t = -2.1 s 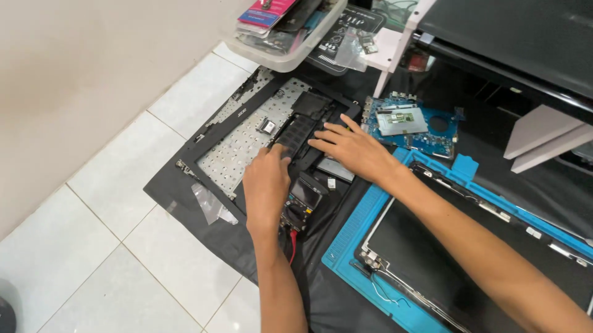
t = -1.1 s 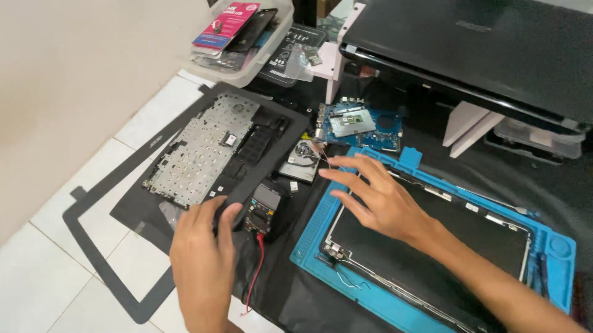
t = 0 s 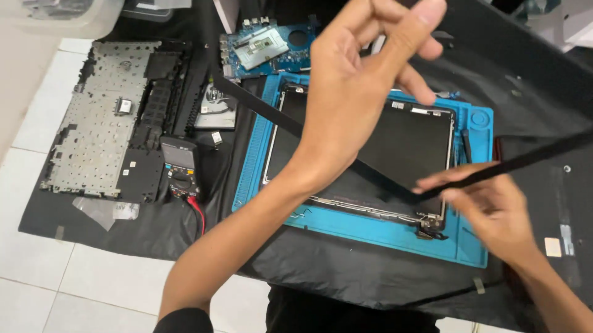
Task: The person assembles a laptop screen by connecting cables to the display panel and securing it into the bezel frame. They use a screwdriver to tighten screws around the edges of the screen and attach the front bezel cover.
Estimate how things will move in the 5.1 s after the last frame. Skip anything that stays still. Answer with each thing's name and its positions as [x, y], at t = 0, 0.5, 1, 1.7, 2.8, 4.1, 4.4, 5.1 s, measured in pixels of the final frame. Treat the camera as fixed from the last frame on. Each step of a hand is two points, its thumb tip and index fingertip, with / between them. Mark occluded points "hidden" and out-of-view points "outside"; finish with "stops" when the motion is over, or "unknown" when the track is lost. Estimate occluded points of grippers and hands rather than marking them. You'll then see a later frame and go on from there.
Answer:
black Acer screen bezel frame: [398, 69] [411, 112] [364, 129] [362, 145] [359, 128] [341, 124] stops
left hand: [420, 24]/[421, 44] [275, 128]/[259, 102] [270, 151]/[269, 133] [267, 160]/[266, 138] [272, 158]/[276, 137] [275, 207]/[267, 187] [274, 205]/[264, 188] [275, 208]/[268, 192]
right hand: [444, 199]/[444, 179] [503, 191]/[502, 179] [460, 172]/[457, 149] [448, 180]/[449, 153] [417, 182]/[437, 147] [283, 205]/[286, 196] [286, 202]/[287, 195] [285, 217]/[285, 203]

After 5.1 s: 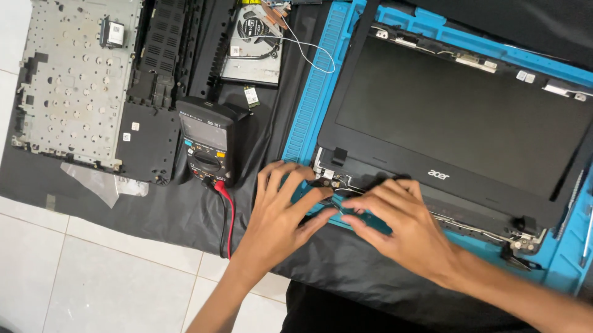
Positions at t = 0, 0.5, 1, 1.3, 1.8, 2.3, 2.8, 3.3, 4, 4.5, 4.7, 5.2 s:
left hand: [334, 213]/[326, 193] [327, 210]/[323, 189] [330, 210]/[327, 189] [325, 207]/[320, 188] [325, 204]/[320, 189] [321, 211]/[317, 199] [316, 207]/[321, 192] [320, 204]/[326, 190] [317, 204]/[325, 191] [318, 205]/[325, 192] [317, 204]/[323, 190] [313, 207]/[326, 192]
right hand: [347, 225]/[348, 206] [344, 224]/[343, 194] [344, 219]/[339, 191] [342, 221]/[336, 188] [338, 219]/[338, 187] [337, 220]/[337, 191] [345, 216]/[339, 197] [340, 217]/[335, 198] [342, 216]/[337, 201] [336, 211]/[335, 197] [332, 209]/[332, 197] [344, 219]/[339, 202]

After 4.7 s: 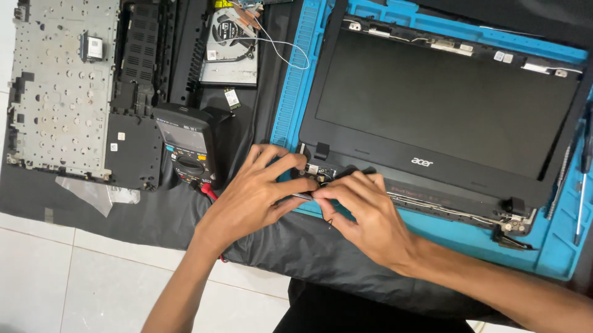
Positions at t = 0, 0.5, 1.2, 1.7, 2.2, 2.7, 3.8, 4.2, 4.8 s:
laptop display assembly with hinges and cables: [439, 123] [436, 128] [437, 127] [436, 127] [435, 126] [436, 126] [434, 119] [428, 91] [458, 125]
left hand: [304, 205]/[310, 190] [301, 208]/[312, 192] [305, 208]/[313, 194] [303, 209]/[311, 194] [303, 207]/[311, 192] [304, 208]/[306, 184] [294, 204]/[292, 195] [290, 202]/[283, 191] [280, 231]/[286, 183]
right hand: [320, 209]/[319, 197] [333, 218]/[326, 202] [331, 217]/[324, 200] [345, 212]/[339, 191] [344, 213]/[329, 190] [339, 195]/[338, 185] [385, 207]/[373, 189] unknown

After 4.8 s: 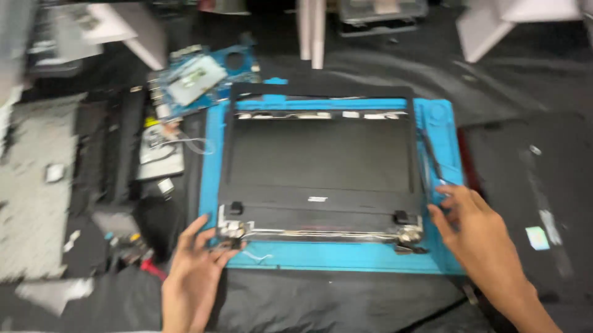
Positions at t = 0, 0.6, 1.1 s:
laptop display assembly with hinges and cables: [320, 174] [330, 177] [305, 187]
metal tweezers: [425, 171] [438, 185] [451, 128]
left hand: [199, 250]/[209, 218] [266, 213]/[237, 204] [233, 210]/[217, 203]
right hand: [433, 211]/[442, 191] [442, 210]/[453, 200] [458, 158]/[468, 154]

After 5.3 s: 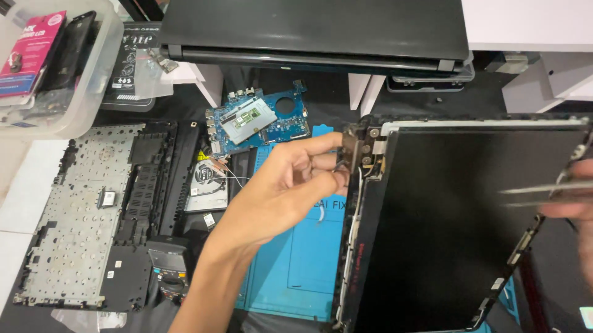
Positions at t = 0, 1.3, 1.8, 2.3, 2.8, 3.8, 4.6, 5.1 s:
laptop display assembly with hinges and cables: [449, 227] [461, 225] [463, 223] [465, 220] [463, 222] [457, 225] [466, 226] [459, 228]
metal tweezers: [556, 193] [461, 242] [469, 238] [453, 250] [459, 247] [465, 235] [467, 231] [462, 247]
left hand: [339, 183]/[371, 159] [365, 205]/[363, 179] [358, 206]/[372, 169] [348, 209]/[372, 171] [351, 207]/[369, 177] [355, 198]/[366, 174] [357, 204]/[362, 179] [333, 207]/[365, 170]
right hand: [576, 190]/[558, 188] [418, 236]/[441, 216] [425, 233]/[439, 212] [418, 244]/[440, 227] [415, 231]/[439, 219] [414, 220]/[426, 206] [417, 216]/[425, 204] [409, 234]/[423, 219]

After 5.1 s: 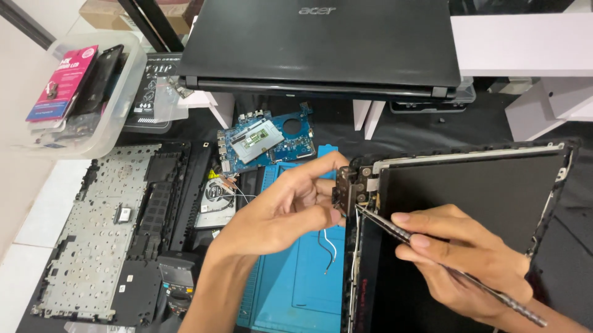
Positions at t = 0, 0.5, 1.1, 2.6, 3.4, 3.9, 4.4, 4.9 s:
laptop display assembly with hinges and cables: [445, 245] [443, 242] [429, 250] [439, 254] [441, 253] [443, 253] [434, 248] [430, 246]
metal tweezers: [449, 265] [463, 262] [423, 268] [455, 254] [454, 257] [454, 258] [440, 245] [434, 236]
left hand: [326, 223]/[356, 188] [325, 215]/[355, 183] [327, 198]/[353, 180] [333, 214]/[354, 192] [328, 211]/[359, 186] [338, 215]/[358, 190] [337, 216]/[359, 180] [333, 211]/[351, 146]
right hand: [400, 250]/[411, 236] [408, 244]/[418, 234] [378, 247]/[396, 237] [409, 237]/[417, 224] [405, 238]/[419, 228] [404, 239]/[411, 230] [397, 231]/[403, 223] [392, 224]/[396, 216]

